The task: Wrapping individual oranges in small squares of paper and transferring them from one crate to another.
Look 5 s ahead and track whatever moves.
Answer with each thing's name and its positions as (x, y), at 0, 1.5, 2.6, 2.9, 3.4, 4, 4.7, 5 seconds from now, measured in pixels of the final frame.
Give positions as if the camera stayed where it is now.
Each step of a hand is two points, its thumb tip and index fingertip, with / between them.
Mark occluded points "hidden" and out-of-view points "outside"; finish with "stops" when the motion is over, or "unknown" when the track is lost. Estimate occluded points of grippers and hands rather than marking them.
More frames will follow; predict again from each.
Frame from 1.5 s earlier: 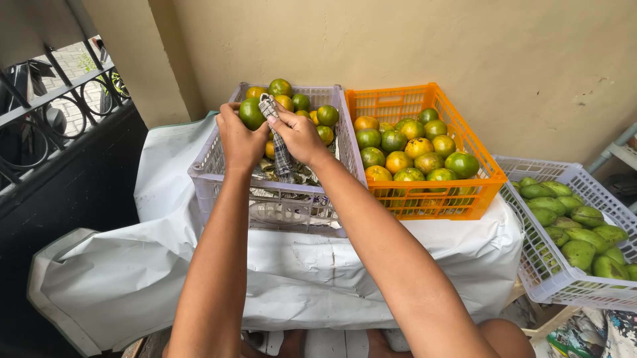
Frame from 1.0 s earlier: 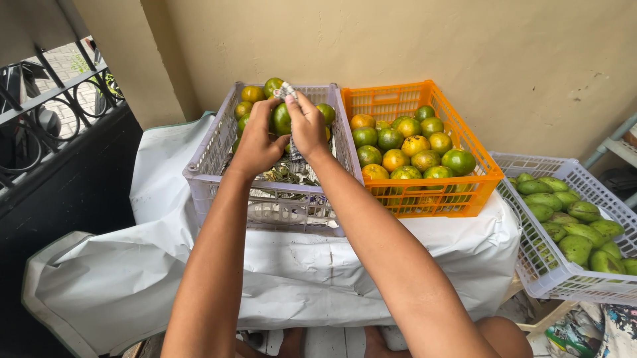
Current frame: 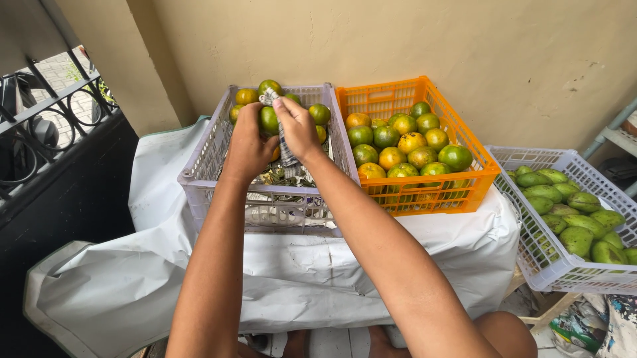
checkered cloth: (281, 124) (290, 132) (282, 129) (281, 127) (282, 127) (279, 126) (281, 142) (280, 127)
green orange: (269, 120) (281, 127) (271, 124) (275, 127) (273, 126) (271, 127) (266, 126) (273, 130)
left hand: (277, 136)/(264, 104) (286, 145)/(275, 113) (282, 138)/(262, 111) (286, 144)/(269, 114) (285, 142)/(267, 112) (284, 143)/(265, 113) (278, 140)/(257, 112) (286, 145)/(270, 115)
right hand: (272, 101)/(264, 96) (286, 105)/(278, 110) (279, 109)/(272, 109) (279, 109)/(272, 108) (278, 111)/(273, 108) (275, 112)/(270, 109) (272, 112)/(268, 113) (276, 113)/(272, 114)

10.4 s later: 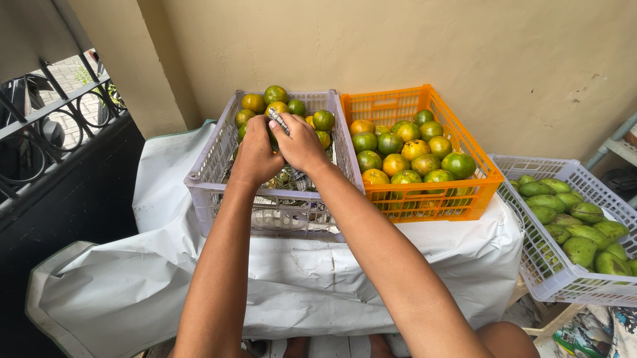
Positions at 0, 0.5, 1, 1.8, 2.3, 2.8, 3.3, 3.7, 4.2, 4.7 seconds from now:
right hand: (272, 125)/(275, 119) (282, 113)/(277, 116) (277, 116)/(274, 114) (275, 118)/(274, 118) (273, 122)/(276, 122) (270, 129)/(274, 125) (281, 111)/(278, 115) (274, 116)/(273, 115) stops

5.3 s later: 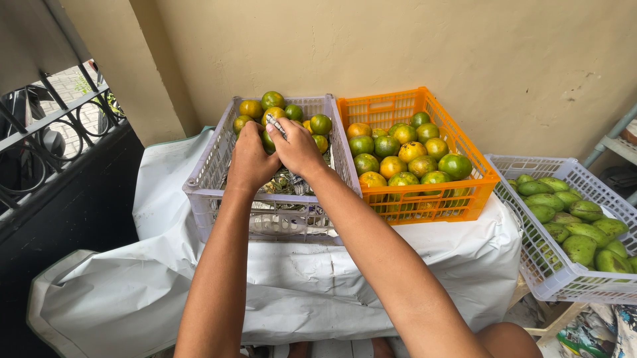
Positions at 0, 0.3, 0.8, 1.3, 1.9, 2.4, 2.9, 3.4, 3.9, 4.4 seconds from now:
checkered cloth: (277, 127) (277, 128) (277, 129) (276, 130) (273, 133) (272, 134) (273, 134) (274, 132) (274, 126) (286, 137)
left hand: (282, 147)/(262, 134) (281, 146)/(262, 135) (279, 146)/(262, 136) (278, 148)/(263, 137) (272, 151)/(263, 140) (272, 150)/(264, 140) (272, 151)/(264, 141) (274, 148)/(265, 135) (278, 149)/(266, 130) (281, 148)/(267, 118)
right hand: (270, 127)/(272, 126) (270, 128)/(272, 128) (269, 130)/(272, 128) (268, 133)/(271, 129) (268, 137)/(270, 132) (267, 138)/(268, 134) (267, 138)/(268, 135) (266, 134)/(267, 129) (268, 125)/(267, 128) (279, 114)/(274, 120)

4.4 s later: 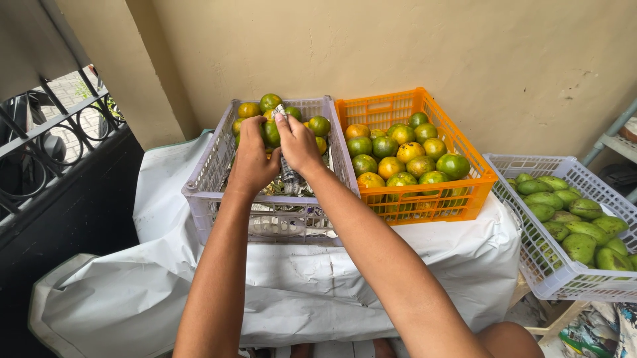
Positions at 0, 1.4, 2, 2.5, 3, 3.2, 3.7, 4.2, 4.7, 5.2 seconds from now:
checkered cloth: (284, 139) (290, 146) (288, 142) (284, 137) (269, 146) (279, 166) (283, 164) (283, 154) (284, 144) (268, 128)
green orange: (272, 133) (274, 132) (272, 138) (270, 147) (290, 176) (297, 187) (314, 214) (312, 211) (290, 179) (264, 140)
left hand: (279, 150)/(265, 121) (285, 147)/(265, 129) (279, 149)/(268, 126) (279, 156)/(269, 137) (274, 167)/(268, 156) (272, 163)/(270, 157) (276, 162)/(273, 158) (267, 173)/(269, 176) (268, 175)/(277, 138) (272, 151)/(248, 121)
right hand: (277, 117)/(272, 122) (264, 120)/(276, 120) (269, 125)/(281, 119) (267, 131)/(277, 124) (272, 150)/(267, 148) (277, 146)/(268, 143) (280, 147)/(271, 146) (304, 196)/(311, 182) (278, 157)/(294, 154) (262, 133)/(259, 128)

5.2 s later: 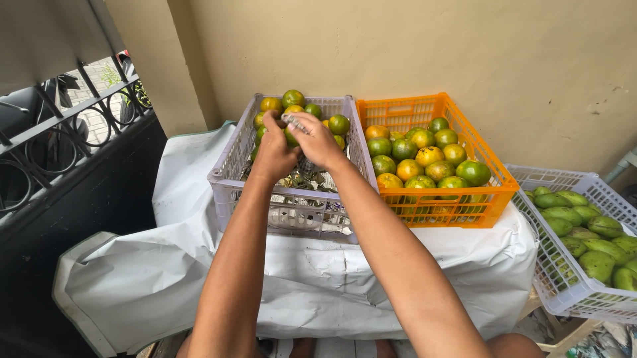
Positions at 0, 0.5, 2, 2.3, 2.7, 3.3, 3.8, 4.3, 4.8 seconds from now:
checkered cloth: (296, 124) (308, 113) (420, 128) (414, 139) (413, 138) (411, 137) (402, 141) (381, 113) (368, 113)
green orange: (292, 135) (303, 133) (405, 109) (399, 125) (395, 131) stops
green orange: (263, 136) (263, 136) (263, 136) (263, 136) (263, 136) (270, 135) (285, 127) (303, 119) (310, 138)
left hand: (297, 147)/(276, 116) (305, 150)/(288, 111) (315, 176)/(301, 163) (311, 174)/(300, 157) (308, 173)/(296, 158) (274, 138)/(260, 131) (263, 147)/(276, 130) (316, 122)/(296, 109) (322, 148)/(303, 123)
right hand: (290, 128)/(286, 123) (303, 119)/(301, 122) (400, 113)/(417, 98) (393, 133)/(403, 117) (390, 140)/(399, 124) (401, 114)/(404, 117) (394, 115)/(395, 118) (383, 93)/(382, 98) (370, 98)/(364, 94)

